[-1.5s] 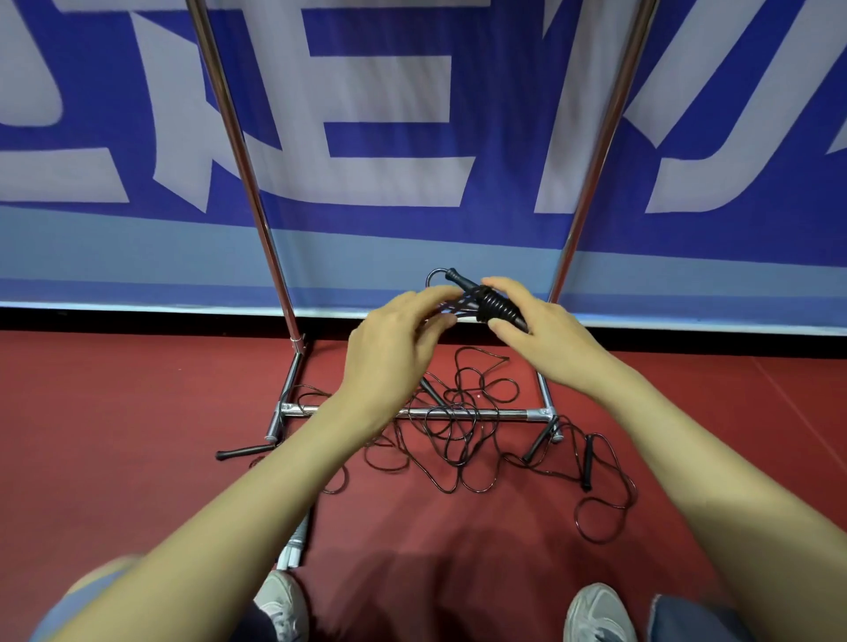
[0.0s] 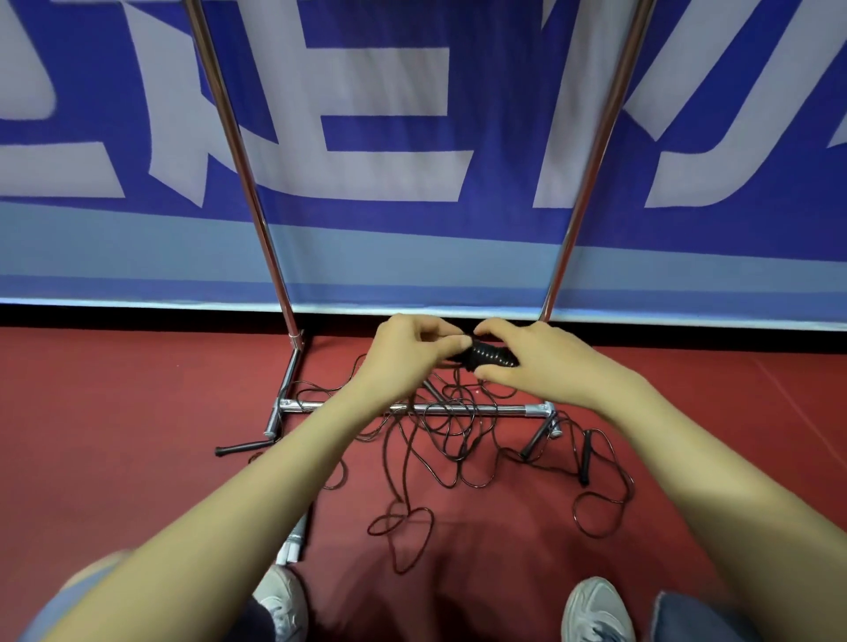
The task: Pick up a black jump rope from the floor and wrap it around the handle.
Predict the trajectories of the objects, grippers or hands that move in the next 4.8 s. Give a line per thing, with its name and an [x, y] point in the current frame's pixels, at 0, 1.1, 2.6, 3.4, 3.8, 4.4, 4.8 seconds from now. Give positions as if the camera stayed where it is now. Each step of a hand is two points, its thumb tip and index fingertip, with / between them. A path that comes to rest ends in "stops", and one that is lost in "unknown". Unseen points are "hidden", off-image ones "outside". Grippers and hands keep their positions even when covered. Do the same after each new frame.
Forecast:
black jump rope: [487, 355] [488, 283] [498, 296] [480, 406] [477, 365] [472, 333] [476, 318]
left hand: [464, 337]/[467, 339] [448, 294]/[448, 333] [454, 320]/[467, 340] [450, 389]/[447, 387] [450, 333]/[461, 344] [442, 308]/[462, 299] [448, 309]/[444, 322]
right hand: [471, 362]/[469, 330] [487, 283]/[479, 247] [491, 305]/[483, 260] [483, 414]/[455, 388] [466, 376]/[446, 321] [448, 347]/[456, 284] [458, 330]/[457, 267]

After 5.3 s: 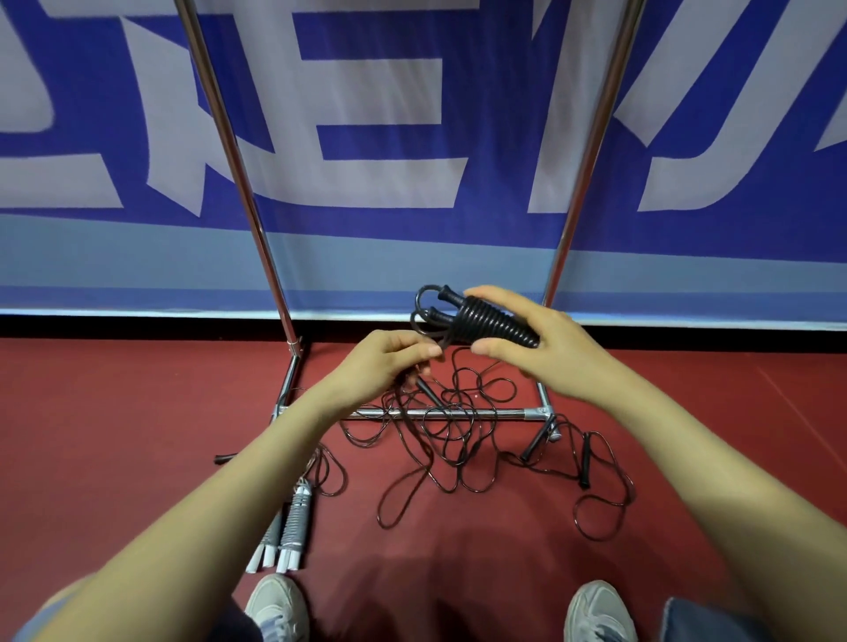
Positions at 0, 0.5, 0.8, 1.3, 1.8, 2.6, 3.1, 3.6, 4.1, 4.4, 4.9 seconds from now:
black jump rope: [487, 323] [476, 393] [477, 378] [492, 323] [489, 332] [472, 385] [473, 362] [490, 312] [466, 372] [454, 402] [475, 345]
left hand: [438, 350]/[438, 365] [444, 376]/[440, 383] [454, 349]/[454, 357] [452, 324]/[465, 337] [469, 347]/[481, 364] [429, 385]/[432, 386] [448, 336]/[454, 336] [442, 336]/[449, 333] [426, 381]/[427, 387] [434, 381]/[434, 377] [434, 330]/[445, 316]
right hand: [470, 345]/[461, 295] [470, 411]/[449, 378] [469, 395]/[452, 348] [484, 336]/[476, 279] [479, 343]/[460, 283] [474, 400]/[436, 362] [468, 377]/[468, 319] [487, 326]/[488, 279] [471, 390]/[445, 350] [452, 423]/[433, 392] [471, 363]/[483, 333]

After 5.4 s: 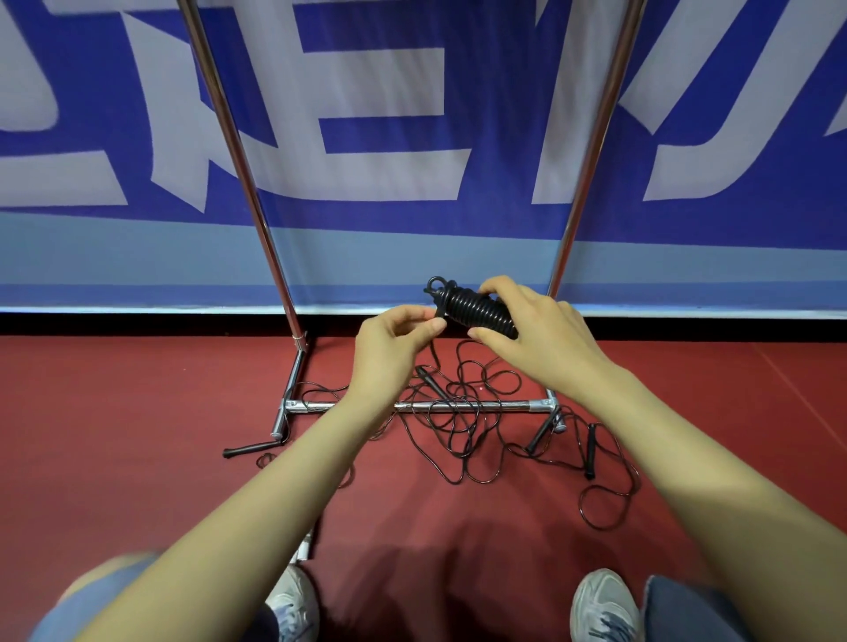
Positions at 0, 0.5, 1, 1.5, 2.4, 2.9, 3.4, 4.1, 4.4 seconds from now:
black jump rope: [474, 308] [455, 300] [426, 330] [424, 344] [436, 354] [435, 351] [440, 365] [438, 367] [441, 356]
left hand: [444, 319]/[441, 314] [427, 298]/[433, 288] [423, 293]/[418, 286] [430, 317]/[433, 303] [468, 339]/[429, 313] [484, 332]/[454, 285] [478, 354]/[468, 301] [463, 343]/[467, 306] [456, 326]/[458, 290]
right hand: [467, 324]/[479, 288] [452, 325]/[462, 280] [431, 321]/[429, 293] [485, 331]/[464, 290] [464, 316]/[450, 306] [468, 306]/[476, 297] [470, 313]/[480, 307] [472, 318]/[464, 309] [494, 307]/[498, 283]

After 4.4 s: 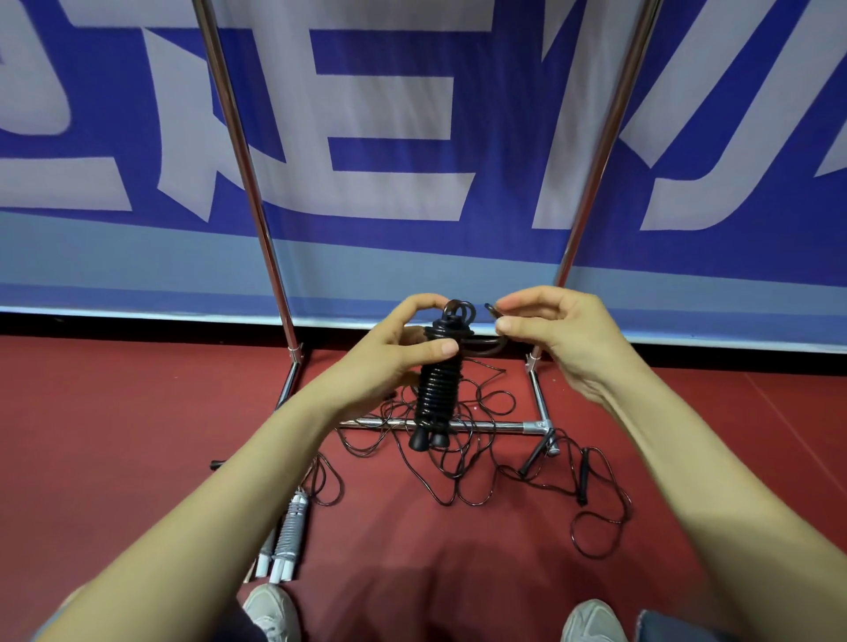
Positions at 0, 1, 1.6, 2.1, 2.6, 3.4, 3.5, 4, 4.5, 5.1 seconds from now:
black jump rope: [441, 377] [444, 383] [441, 391] [435, 394] [434, 390] [446, 391] [447, 389] [430, 400] [437, 408] [450, 408]
left hand: [457, 348]/[460, 312] [457, 345]/[465, 323] [459, 349]/[463, 329] [460, 357]/[470, 334] [463, 354]/[467, 319] [472, 359]/[472, 335] [470, 353]/[472, 330] [465, 369]/[468, 347] [474, 377]/[485, 348] [477, 379]/[487, 358]
right hand: [495, 331]/[500, 307] [487, 337]/[464, 313] [476, 335]/[475, 326] [473, 348]/[472, 336] [460, 332]/[471, 332] [479, 334]/[470, 316] [480, 328]/[470, 316] [473, 342]/[470, 338] [468, 352]/[472, 351] [488, 363]/[492, 359]

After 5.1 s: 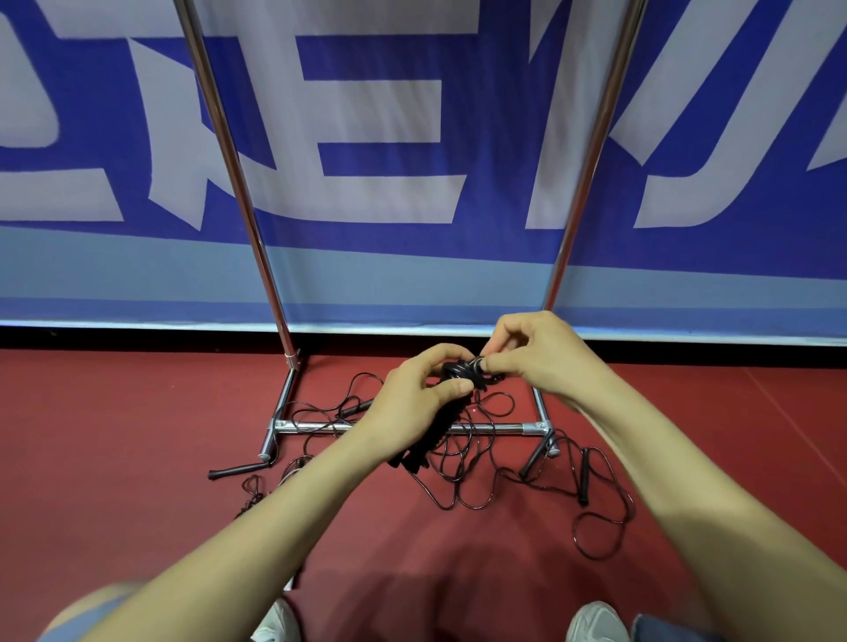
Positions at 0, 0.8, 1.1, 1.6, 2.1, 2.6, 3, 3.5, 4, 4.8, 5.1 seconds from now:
black jump rope: [443, 413] [438, 400] [440, 403] [444, 403] [452, 400] [447, 425] [446, 425] [445, 430] [429, 417] [369, 460] [326, 528]
left hand: [470, 383]/[479, 361] [465, 373]/[468, 350] [464, 383]/[475, 358] [470, 384]/[462, 354] [475, 404]/[468, 372] [475, 404]/[485, 370] [475, 407]/[476, 379] [466, 409]/[471, 385] [436, 377]/[422, 369] [329, 475]/[327, 467] [284, 536]/[282, 527]
right hand: [480, 366]/[485, 363] [481, 357]/[462, 338] [490, 380]/[481, 352] [471, 353]/[469, 352] [482, 379]/[479, 382] [483, 332]/[485, 342] [478, 318]/[480, 324] [477, 319]/[478, 323] [448, 428]/[453, 349] [356, 478]/[359, 421] [317, 539]/[326, 486]

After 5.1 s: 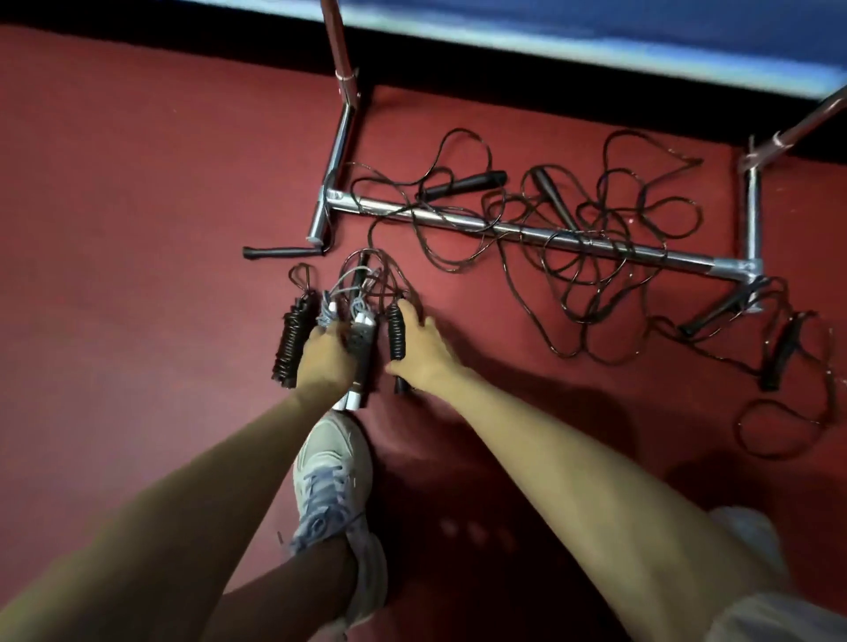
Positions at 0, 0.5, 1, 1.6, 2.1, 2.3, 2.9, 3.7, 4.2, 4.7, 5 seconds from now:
black jump rope: [397, 342] [383, 352] [384, 348] stops
black jump rope: [516, 245] [516, 245] [516, 245] [516, 245] [534, 256] [552, 256] [691, 271] [718, 196] [669, 188] [724, 200] [786, 218]
left hand: [347, 351]/[344, 337] [343, 365]/[349, 336] [428, 347]/[427, 315] [563, 310]/[572, 295] [551, 309]/[549, 303] [557, 279]/[560, 279] outside [813, 203]/[839, 143] outside outside outside
right hand: [390, 366]/[403, 299] [376, 379]/[397, 312] [482, 356]/[495, 293] [634, 328]/[624, 282] [616, 325]/[616, 320] [655, 312]/[645, 305] outside outside [738, 156]/[732, 62] outside unknown

